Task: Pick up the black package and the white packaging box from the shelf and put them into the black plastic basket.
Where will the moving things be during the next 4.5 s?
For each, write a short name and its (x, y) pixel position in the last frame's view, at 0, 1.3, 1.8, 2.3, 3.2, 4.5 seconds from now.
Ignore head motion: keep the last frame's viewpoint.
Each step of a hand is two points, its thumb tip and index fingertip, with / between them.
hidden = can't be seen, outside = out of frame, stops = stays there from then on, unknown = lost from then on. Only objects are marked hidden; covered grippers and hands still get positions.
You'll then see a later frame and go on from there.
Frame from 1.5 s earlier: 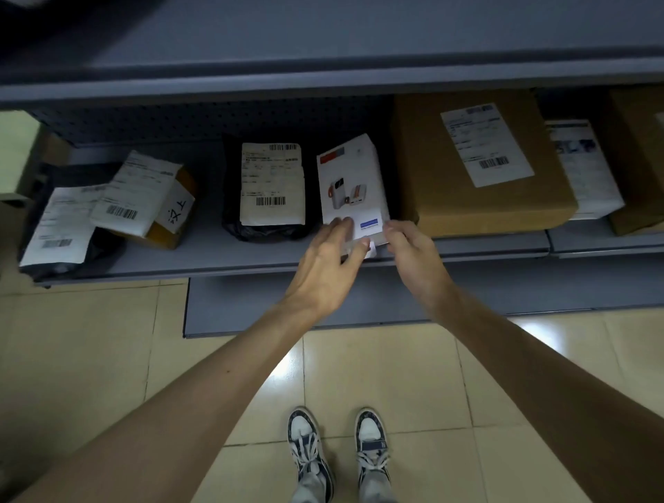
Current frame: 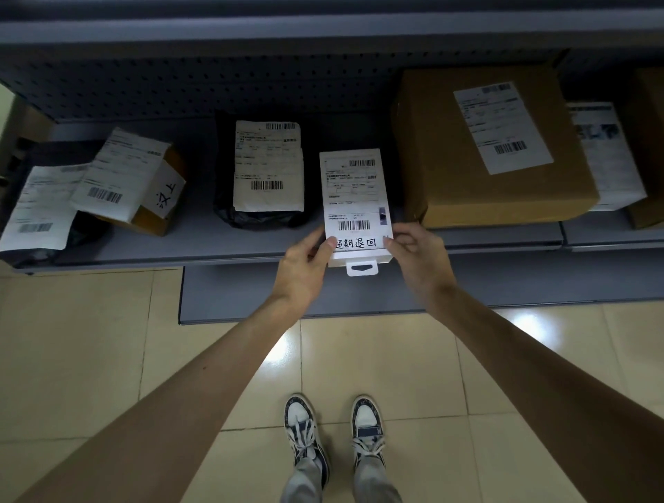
white packaging box with hang tab: (355, 205) (355, 261) (374, 346) hidden hidden hidden
left hand: (331, 239)/(338, 227) (324, 295)/(327, 261) (305, 452)/(300, 349) unknown
right hand: (386, 241)/(383, 233) (382, 297)/(381, 269) (452, 437)/(448, 347) unknown

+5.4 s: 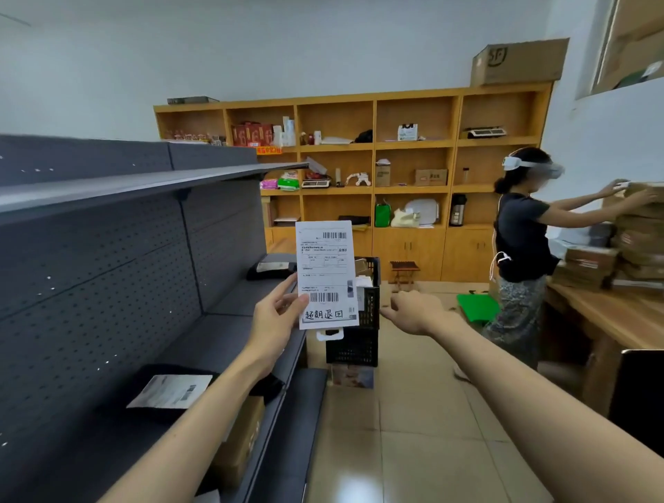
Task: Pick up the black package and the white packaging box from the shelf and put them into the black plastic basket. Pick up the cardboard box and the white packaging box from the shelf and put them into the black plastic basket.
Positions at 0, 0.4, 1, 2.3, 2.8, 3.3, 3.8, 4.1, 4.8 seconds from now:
white packaging box with hang tab: (327, 274) (311, 207) (349, 192) (346, 192) (359, 203) (363, 229) (364, 260) (364, 255) (360, 215)
left hand: (306, 296)/(297, 272) (314, 245)/(309, 226) (339, 223)/(335, 212) (344, 220)/(342, 215) (355, 228)/(354, 225) (358, 250)/(361, 248) (358, 278)/(359, 278) (358, 269)/(356, 271) (352, 200)/(351, 200)
right hand: (380, 306)/(397, 317) (367, 254)/(380, 262) (368, 232)/(377, 238) (364, 223)/(368, 227) (366, 229)/(364, 228) (370, 252)/(367, 252) (372, 273)/(370, 276) (372, 267)/(371, 271) (360, 202)/(363, 205)

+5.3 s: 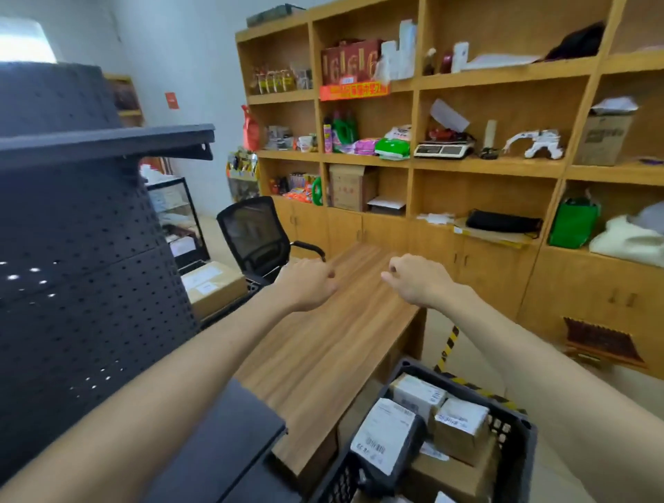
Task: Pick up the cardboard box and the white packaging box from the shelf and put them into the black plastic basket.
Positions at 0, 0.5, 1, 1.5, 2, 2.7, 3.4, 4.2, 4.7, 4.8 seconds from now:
left hand: (336, 279)/(327, 282) (92, 328)/(86, 334) unknown
right hand: (382, 269)/(393, 275) (152, 307)/(171, 309) unknown

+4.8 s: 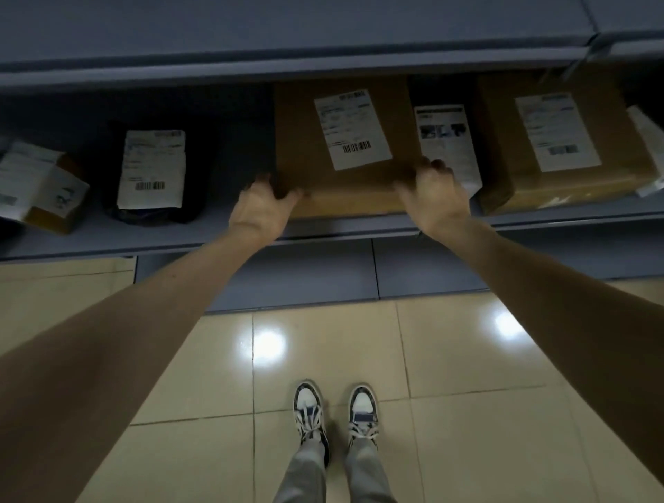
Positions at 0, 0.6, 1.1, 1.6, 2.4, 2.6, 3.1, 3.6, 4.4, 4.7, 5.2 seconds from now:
brown cardboard box with shipping label: (348, 145) (348, 146) (342, 187) (341, 192) (340, 187) (332, 179) (310, 148) stops
white packaging box with red stripe and photos: (448, 148) (448, 148) (448, 148) (448, 148) (448, 148) (448, 148) (448, 148) (448, 148) (448, 148) (445, 150) (437, 182)
left hand: (305, 186)/(269, 175) (301, 180)/(291, 183) (289, 246)/(284, 235) (291, 261)/(282, 237) (290, 251)/(285, 235) (276, 224)/(281, 223) (256, 186)/(251, 185) (272, 178)/(254, 145) (455, 188)/(437, 162) (446, 189)/(426, 184) (430, 212)/(423, 207)
right hand: (396, 182)/(415, 172) (399, 167)/(416, 163) (396, 230)/(409, 218) (399, 243)/(403, 224) (398, 233)/(398, 229) (388, 207)/(389, 218) (360, 166)/(372, 169) (374, 156)/(389, 139) (463, 174)/(471, 170) (458, 181)/(466, 179) (467, 215)/(468, 208)

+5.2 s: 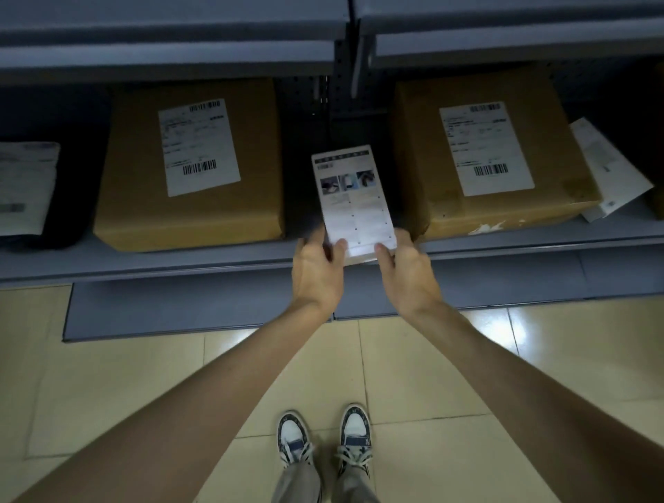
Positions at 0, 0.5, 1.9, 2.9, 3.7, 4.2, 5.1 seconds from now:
white packaging box with red stripe and photos: (354, 203) (348, 203) (340, 210) (354, 237) (347, 254) (356, 294) (351, 262)
left hand: (339, 239)/(337, 233) (342, 230)/(338, 229) (344, 231)/(319, 198) (318, 269)/(319, 239) (310, 285)/(313, 282) (315, 276)/(320, 264) (320, 278)/(324, 251)
right hand: (382, 244)/(387, 234) (385, 236)/(383, 225) (365, 252)/(355, 261) (376, 271)/(380, 261) (388, 276)/(388, 275) (386, 275)/(372, 280) (378, 272)/(369, 266)

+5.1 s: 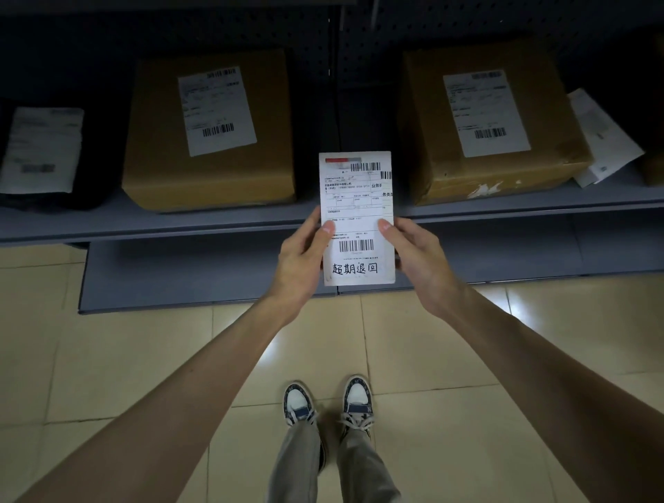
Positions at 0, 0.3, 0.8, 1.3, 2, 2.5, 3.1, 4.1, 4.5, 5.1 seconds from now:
white packaging box with red stripe and photos: (357, 218) (364, 204) (438, 113) hidden hidden hidden hidden hidden hidden hidden
left hand: (329, 229)/(332, 205) (323, 221)/(325, 184) (279, 169)/(299, 14) unknown
right hand: (382, 224)/(373, 221) (398, 216)/(388, 207) (554, 163)/(513, 117) unknown

